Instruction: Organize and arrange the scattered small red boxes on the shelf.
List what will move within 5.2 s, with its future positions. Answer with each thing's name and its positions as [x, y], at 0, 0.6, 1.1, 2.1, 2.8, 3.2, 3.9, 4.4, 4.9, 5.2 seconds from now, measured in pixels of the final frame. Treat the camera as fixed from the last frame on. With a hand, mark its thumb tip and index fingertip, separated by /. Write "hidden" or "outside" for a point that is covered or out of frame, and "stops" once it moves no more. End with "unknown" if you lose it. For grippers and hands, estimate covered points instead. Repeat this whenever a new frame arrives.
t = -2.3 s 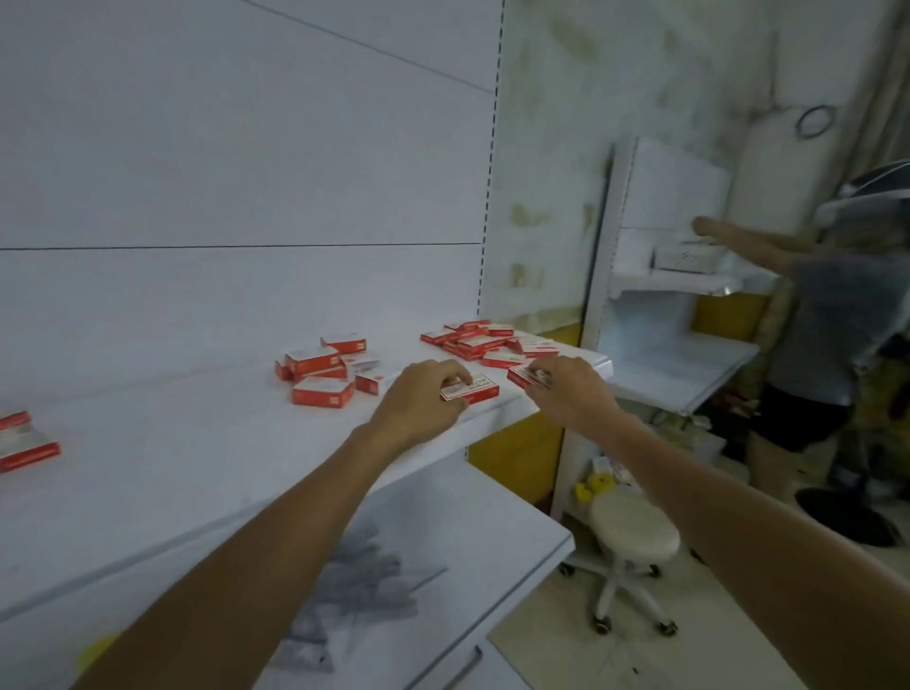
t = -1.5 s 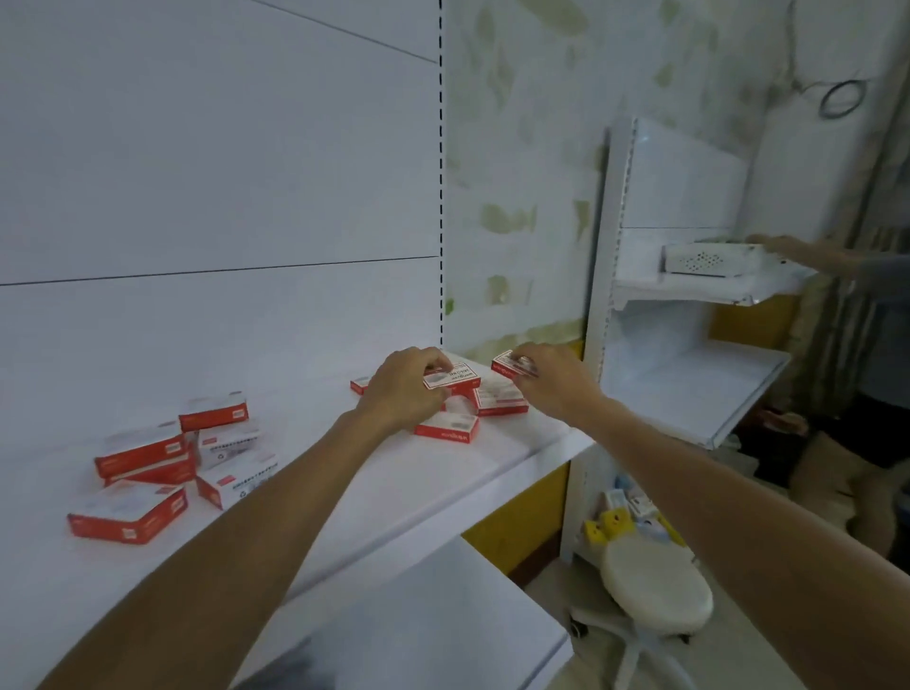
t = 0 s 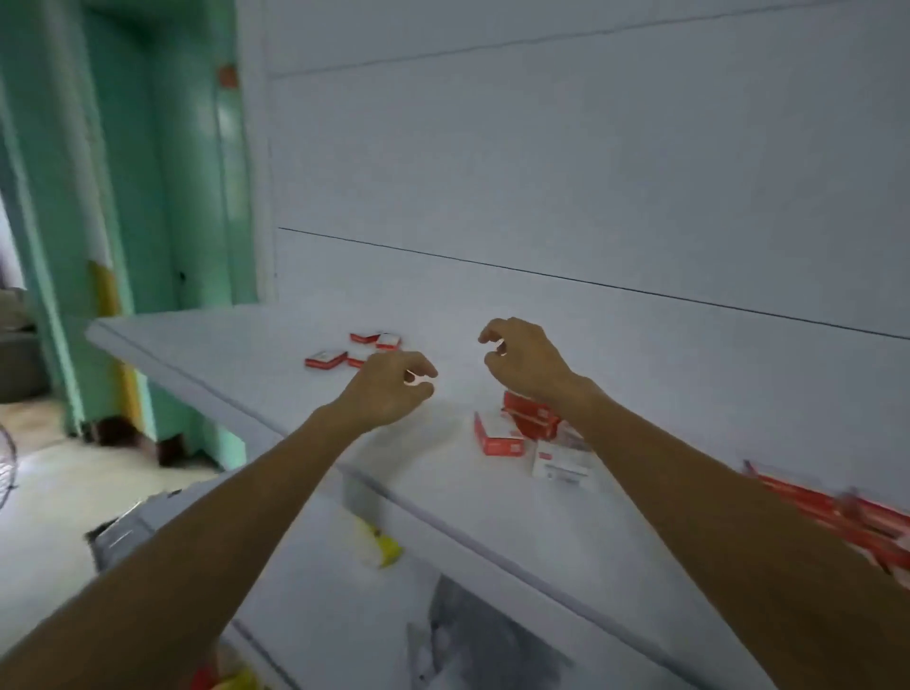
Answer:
flat red and white box: [326, 359] [326, 359] [326, 359] [305, 353] [465, 493] [706, 681] [875, 527] [814, 461] [785, 480] hidden
flat red and white box: [361, 357] [361, 357] [361, 357] [362, 369] [596, 547] outside outside outside [818, 489] hidden
left hand: [432, 385]/[438, 376] [199, 356]/[211, 348] [296, 344]/[303, 337] [296, 365]/[321, 347] [441, 531]/[508, 465] outside/[761, 632] outside/[887, 497] [856, 482]/[821, 434] [735, 455]/[721, 438] [478, 414]/[474, 399]
right hand: [493, 353]/[481, 340] [274, 336]/[274, 323] [347, 312]/[352, 301] [345, 361]/[373, 364] [560, 526]/[600, 555] outside outside outside [812, 438]/[803, 423] [539, 383]/[530, 363]

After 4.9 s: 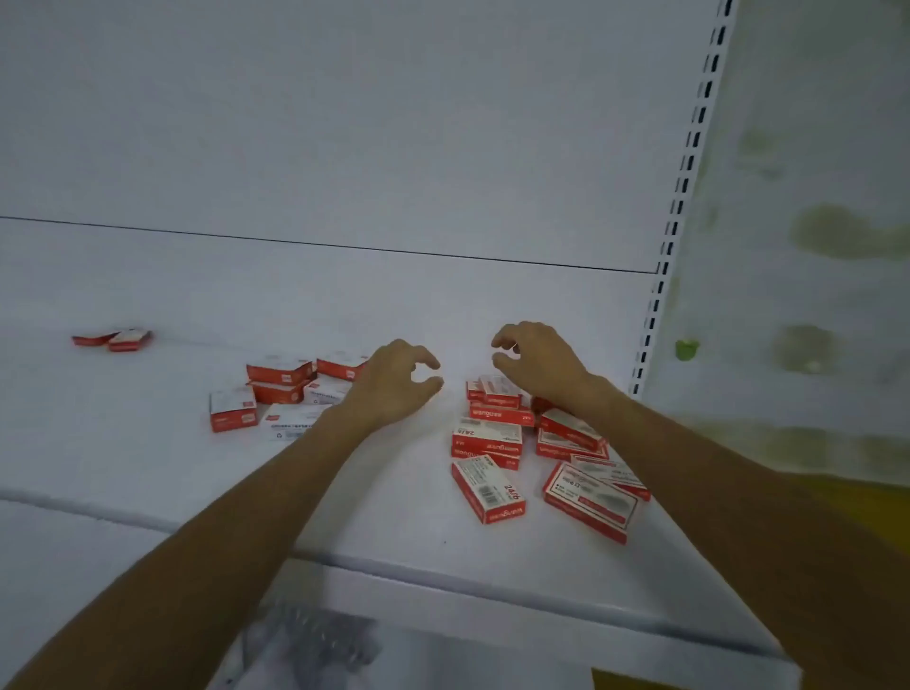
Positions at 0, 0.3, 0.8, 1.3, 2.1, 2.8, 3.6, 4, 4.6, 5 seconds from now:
flat red and white box: [94, 337] [94, 337] [94, 337] [94, 337] [98, 338] [92, 332] [309, 483] [443, 522] [519, 408] [521, 468]
flat red and white box: [129, 339] [129, 339] hidden hidden [127, 340] [151, 329] [440, 555] [589, 606] [586, 413] [575, 453]
left hand: [442, 377]/[437, 366] [183, 391]/[183, 377] outside outside [83, 349]/[107, 336] [62, 341]/[81, 323] [290, 474]/[334, 456] [421, 508]/[467, 496] [496, 403]/[527, 389] [512, 470]/[532, 440]
right hand: [492, 351]/[493, 341] [252, 347]/[247, 329] outside outside/[6, 318] [106, 338]/[144, 320] [139, 325]/[160, 314] [418, 571]/[461, 554] [584, 618]/[614, 597] [599, 416]/[606, 389] [594, 457]/[594, 446]

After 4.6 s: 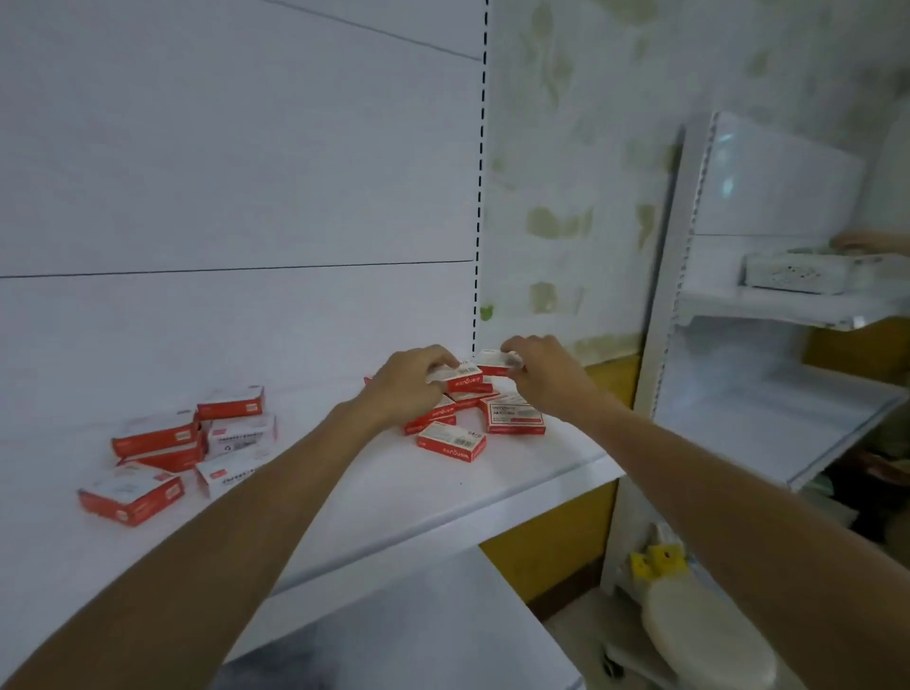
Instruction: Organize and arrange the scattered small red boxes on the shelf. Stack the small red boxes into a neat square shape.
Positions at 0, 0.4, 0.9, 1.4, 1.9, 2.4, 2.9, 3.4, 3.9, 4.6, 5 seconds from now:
flat red and white box: [456, 376] [466, 419] hidden hidden hidden hidden hidden hidden hidden hidden hidden
flat red and white box: [496, 364] [488, 397] hidden hidden hidden hidden hidden hidden hidden hidden hidden
red and white paper clip box: [230, 401] [230, 401] [230, 401] [230, 401] [211, 411] [150, 430] [116, 402] [84, 427] [82, 425] [13, 422] [13, 422]
red and white paper clip box: [155, 432] [155, 432] [155, 432] [155, 432] [155, 432] [83, 467] [96, 468] [96, 468] [88, 465] [97, 428] [156, 391]
red and white paper clip box: [10, 465] [10, 465] [10, 465] [10, 465] [10, 465] [10, 465] [10, 465] [10, 465] [10, 465] [41, 469] [70, 464]
left hand: [442, 376]/[458, 360] [468, 420]/[466, 397] [286, 444]/[272, 429] [103, 431]/[103, 416] [153, 414]/[176, 413] [52, 437]/[89, 442] [86, 421]/[81, 376] [50, 430]/[40, 397] [50, 468]/[62, 441] [80, 473]/[92, 429] [78, 485]/[86, 442]
right hand: [511, 361]/[504, 344] [505, 393]/[496, 387] [354, 394]/[344, 369] [214, 384]/[220, 364] [204, 394]/[212, 408] [126, 423]/[141, 413] [116, 425]/[111, 367] [101, 428]/[101, 406] [97, 424]/[123, 408] [85, 447]/[85, 400] [150, 406]/[153, 359]

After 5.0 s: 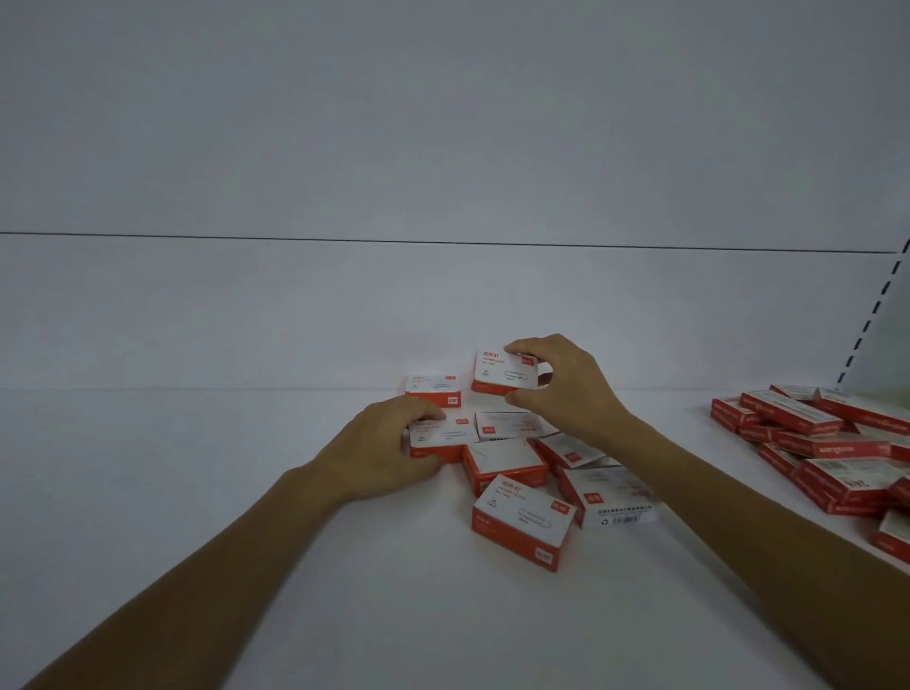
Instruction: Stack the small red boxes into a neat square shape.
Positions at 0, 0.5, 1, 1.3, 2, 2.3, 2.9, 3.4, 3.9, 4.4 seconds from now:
red and white paper clip box: [505, 373] [489, 391] [472, 387] stops
red and white paper clip box: [508, 424] [508, 424] [503, 426] [510, 445] [464, 428] [462, 424] [448, 402] [415, 423] [411, 407] [414, 408]
red and white paper clip box: [442, 435] [443, 435] [444, 435] [451, 458] [426, 481] [426, 481] [426, 481] [426, 481] [426, 481] [433, 471]
left hand: [443, 456]/[446, 412] [447, 453]/[450, 410] [449, 460]/[451, 415] [454, 482]/[458, 440] [432, 414]/[427, 426] [427, 435]/[427, 389] [438, 426]/[424, 386] [394, 432]/[385, 434] [414, 424]/[410, 452] [427, 501]/[428, 450]
right hand: [500, 388]/[503, 338] [497, 400]/[502, 377] [502, 428]/[494, 415] [496, 444]/[497, 433] [450, 442]/[442, 420] [451, 432]/[438, 395] [452, 420]/[451, 377] [423, 428]/[428, 398] [422, 414]/[436, 405] [423, 392]/[428, 385]

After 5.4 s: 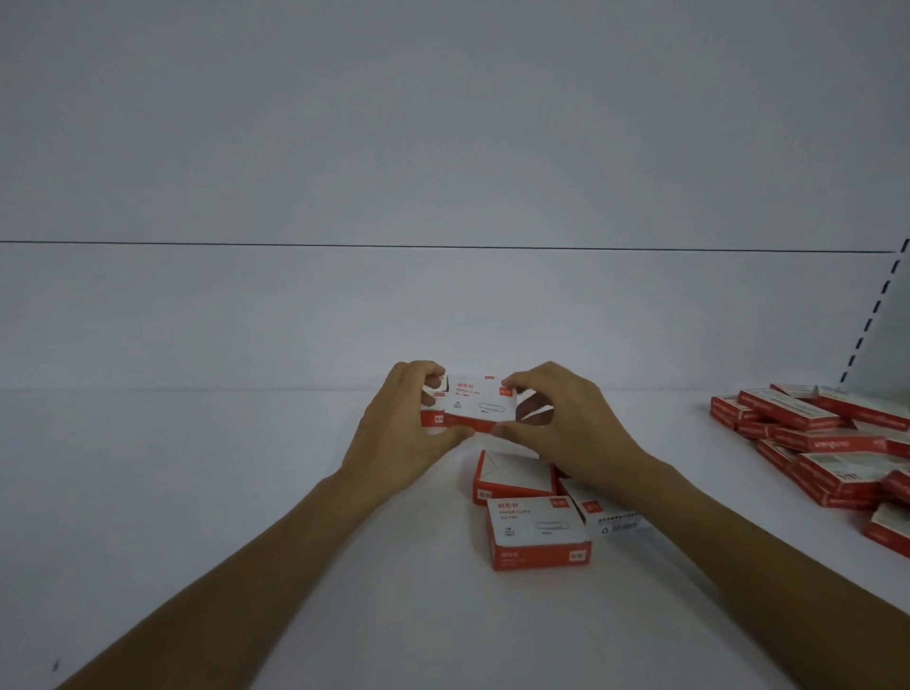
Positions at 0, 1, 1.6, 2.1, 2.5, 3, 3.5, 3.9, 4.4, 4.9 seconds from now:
red and white paper clip box: [515, 477] [515, 477] [505, 464] [436, 407] [455, 400] [453, 372] [411, 414] [425, 443] [403, 431] [418, 433]
red and white paper clip box: [562, 468] [562, 468] [562, 468] [562, 468] [562, 468] [562, 468] [562, 468] [562, 468] [562, 468] [583, 471]
left hand: [475, 422]/[446, 371] [490, 460]/[490, 446] [487, 468]/[483, 446] [398, 363]/[423, 390] [424, 378]/[430, 409] [464, 396]/[429, 321] [422, 426]/[384, 395] [410, 463]/[400, 442] [413, 460]/[408, 446] [534, 440]/[550, 454]
right hand: [488, 420]/[494, 377] [486, 412]/[496, 394] [488, 392]/[498, 368] [455, 423]/[435, 368] [477, 389]/[467, 355] [472, 369]/[463, 353] [411, 444]/[404, 380] [434, 450]/[433, 415] [418, 438]/[428, 418] [573, 426]/[581, 443]

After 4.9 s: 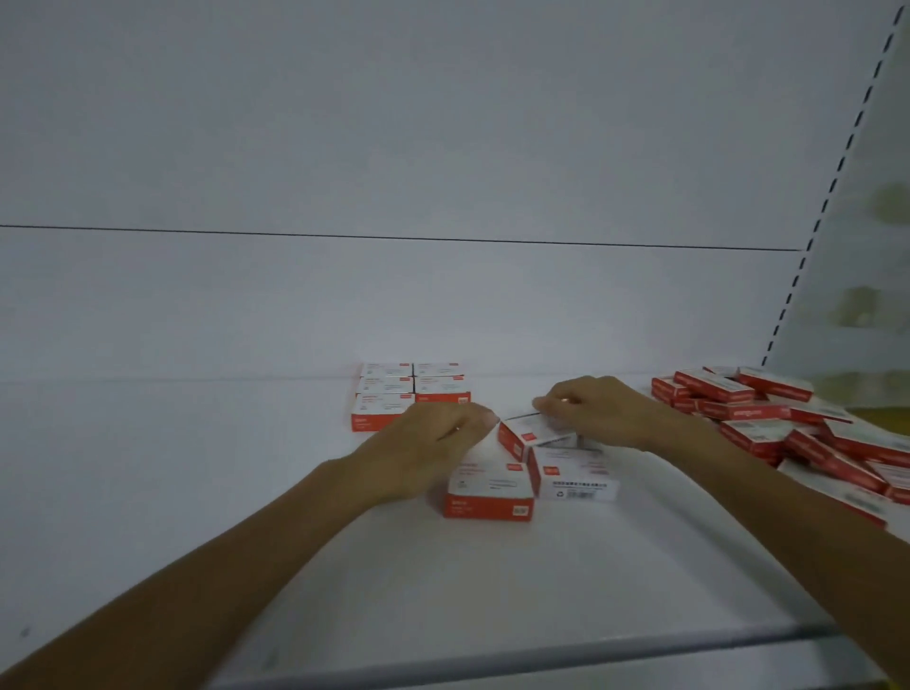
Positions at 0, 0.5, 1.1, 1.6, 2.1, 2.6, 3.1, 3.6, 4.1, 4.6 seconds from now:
red and white paper clip box: [535, 432] [523, 408] [474, 390] [464, 425] [454, 420] [441, 407] stops
red and white paper clip box: [489, 488] [489, 488] [489, 488] [489, 488] [489, 488] [489, 488] [491, 486] [457, 456] [395, 436] [387, 442]
left hand: [493, 412]/[508, 427] [475, 402]/[477, 403] [466, 405]/[453, 359] [431, 428]/[432, 401] [420, 459]/[423, 434] [434, 461]/[425, 443] [486, 506]/[472, 449] [439, 492]/[438, 425] [380, 465]/[365, 395] [347, 476]/[346, 458]
right hand: [529, 403]/[537, 420] [491, 434]/[490, 387] [451, 430]/[452, 368] [459, 440]/[441, 389] [458, 429]/[450, 398] [446, 411]/[448, 379] [491, 511]/[478, 458] [459, 493]/[449, 409] [409, 464]/[410, 392] [397, 449]/[401, 412]

